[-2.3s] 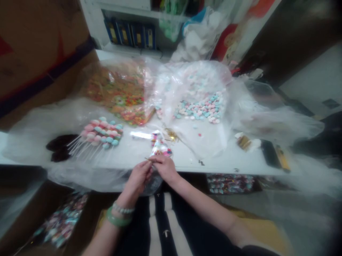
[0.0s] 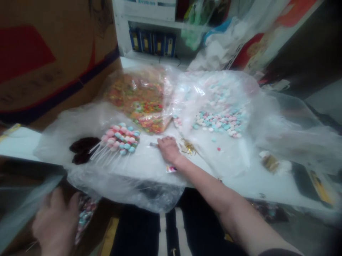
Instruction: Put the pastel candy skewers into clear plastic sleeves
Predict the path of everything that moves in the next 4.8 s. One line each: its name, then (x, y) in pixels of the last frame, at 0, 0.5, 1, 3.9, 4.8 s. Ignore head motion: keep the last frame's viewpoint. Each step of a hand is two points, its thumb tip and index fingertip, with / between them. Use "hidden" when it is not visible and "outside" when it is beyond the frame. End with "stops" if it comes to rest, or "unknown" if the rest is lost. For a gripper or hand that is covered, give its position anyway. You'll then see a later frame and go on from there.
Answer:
pastel candy skewer: hidden hidden hidden (164, 145) (158, 165)
clear printed plastic sleeve: hidden (154, 158) (149, 165) (138, 132) (140, 167)
right hand: (162, 145)/(160, 143) (156, 157)/(158, 157) (156, 168)/(157, 171) (173, 159)/(173, 160) (172, 178)/(171, 182)

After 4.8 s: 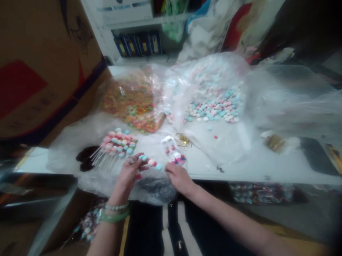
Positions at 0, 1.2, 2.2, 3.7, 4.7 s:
pastel candy skewer: (152, 163) (149, 165) (155, 155) (156, 148) (159, 159)
clear printed plastic sleeve: (135, 167) (142, 170) (146, 168) (150, 162) (139, 158)
left hand: (145, 158)/(144, 154) (144, 160)/(144, 157) (146, 162)/(147, 162) (151, 157)/(152, 161) (138, 156)/(138, 157)
right hand: (168, 173)/(167, 176) (160, 168)/(160, 171) (158, 170)/(162, 165) (159, 163)/(162, 158) (172, 167)/(168, 169)

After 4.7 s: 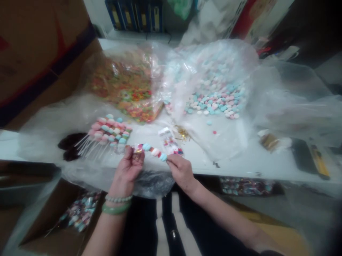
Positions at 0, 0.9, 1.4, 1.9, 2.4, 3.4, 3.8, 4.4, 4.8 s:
pastel candy skewer: (155, 151) (154, 156) (151, 159) (152, 157) (153, 158) (145, 153) stops
clear printed plastic sleeve: (132, 149) (133, 152) (135, 152) (140, 150) (145, 152) (139, 149) (140, 150) stops
left hand: (130, 147)/(131, 149) (134, 148)/(134, 149) (135, 145)/(133, 149) (143, 147)/(144, 148) (149, 150)/(151, 152) (136, 143)/(140, 145) (140, 145)/(143, 146) (141, 147)/(145, 148) (144, 146)/(147, 146)
right hand: (169, 161)/(164, 163) (168, 164)/(164, 167) (167, 166)/(162, 168) (166, 166)/(162, 167) (165, 168)/(166, 168) (161, 161)/(161, 165) (161, 161)/(161, 165) (161, 162)/(164, 163) (159, 164)/(159, 167)

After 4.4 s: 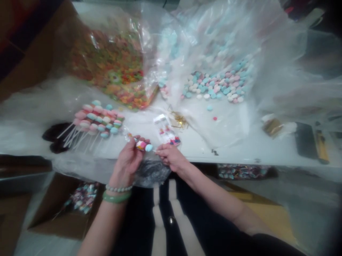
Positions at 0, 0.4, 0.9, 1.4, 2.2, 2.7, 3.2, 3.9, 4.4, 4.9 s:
pastel candy skewer: (141, 145) (140, 144) (139, 143) (140, 143) (144, 140) (143, 142) (141, 149) (137, 160) (135, 156) (130, 151)
clear printed plastic sleeve: (135, 142) (135, 140) (135, 139) (135, 139) (138, 136) (139, 140) (137, 147) (135, 156) (135, 156) (130, 151)
left hand: (134, 137)/(137, 138) (137, 136)/(140, 136) (136, 134)/(138, 136) (137, 134)/(137, 136) (137, 131)/(144, 136) (143, 136)/(144, 140) (142, 144)/(144, 148) (120, 143)/(128, 147) (134, 146)/(140, 151) (135, 145)/(134, 144)
right hand: (155, 153)/(159, 153) (153, 155)/(154, 158) (151, 155)/(151, 158) (154, 153)/(152, 157) (156, 149)/(156, 151) (158, 149)/(159, 151) (157, 156)/(160, 157) (155, 171)/(157, 169) (149, 166)/(148, 172) (148, 163)/(146, 168)

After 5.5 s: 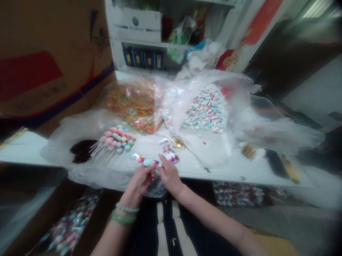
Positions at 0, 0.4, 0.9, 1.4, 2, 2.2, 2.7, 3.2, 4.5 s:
pastel candy skewer: (141, 159) (139, 155) (146, 153) (149, 156) (167, 147) (158, 145) (163, 145) (161, 145) (164, 177)
clear printed plastic sleeve: (141, 159) (139, 155) (146, 153) (149, 156) (167, 147) (158, 145) (163, 145) (161, 145) (165, 177)
gold twist tie: hidden hidden hidden hidden hidden hidden (176, 142) (161, 155) (153, 172)
left hand: (157, 164)/(153, 166) (154, 159)/(153, 162) (154, 158)/(159, 159) (164, 157)/(165, 155) (164, 157)/(162, 161) (159, 153)/(157, 158) (163, 152)/(161, 156) (162, 152)/(159, 158) (157, 171)/(151, 177)
right hand: (160, 167)/(155, 159) (156, 170)/(154, 172) (153, 166)/(155, 171) (162, 162)/(160, 161) (168, 147)/(168, 148) (177, 146)/(175, 146) (175, 145)/(174, 147) (163, 157)/(161, 158) (155, 176)/(155, 178)

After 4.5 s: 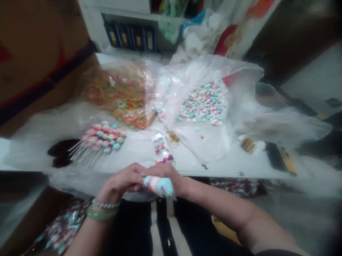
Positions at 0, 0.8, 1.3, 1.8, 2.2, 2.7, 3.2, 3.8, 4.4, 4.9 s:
pastel candy skewer: (156, 185) (122, 209) hidden hidden hidden hidden hidden hidden hidden hidden
clear printed plastic sleeve: (157, 186) (122, 209) hidden hidden hidden hidden hidden hidden hidden hidden
gold twist tie: (142, 181) (127, 182) hidden hidden hidden hidden hidden hidden hidden hidden
clear printed plastic sleeve: hidden hidden hidden (162, 148) (163, 149) (149, 150) (116, 168) (119, 162) (143, 166) (136, 141)
pastel candy skewer: hidden hidden hidden (119, 141) (119, 141) (119, 141) (119, 141) (119, 141) (140, 141) (154, 143)
left hand: (147, 180)/(140, 186) (123, 180)/(137, 189) unknown
right hand: (145, 186)/(145, 186) (127, 188)/(135, 186) (131, 184)/(136, 185) (169, 149)/(168, 150) (173, 144)/(172, 143) (154, 148)/(154, 152) (120, 130)/(117, 131) (123, 132)/(123, 132) (138, 155)/(141, 158) (162, 153)/(163, 158)

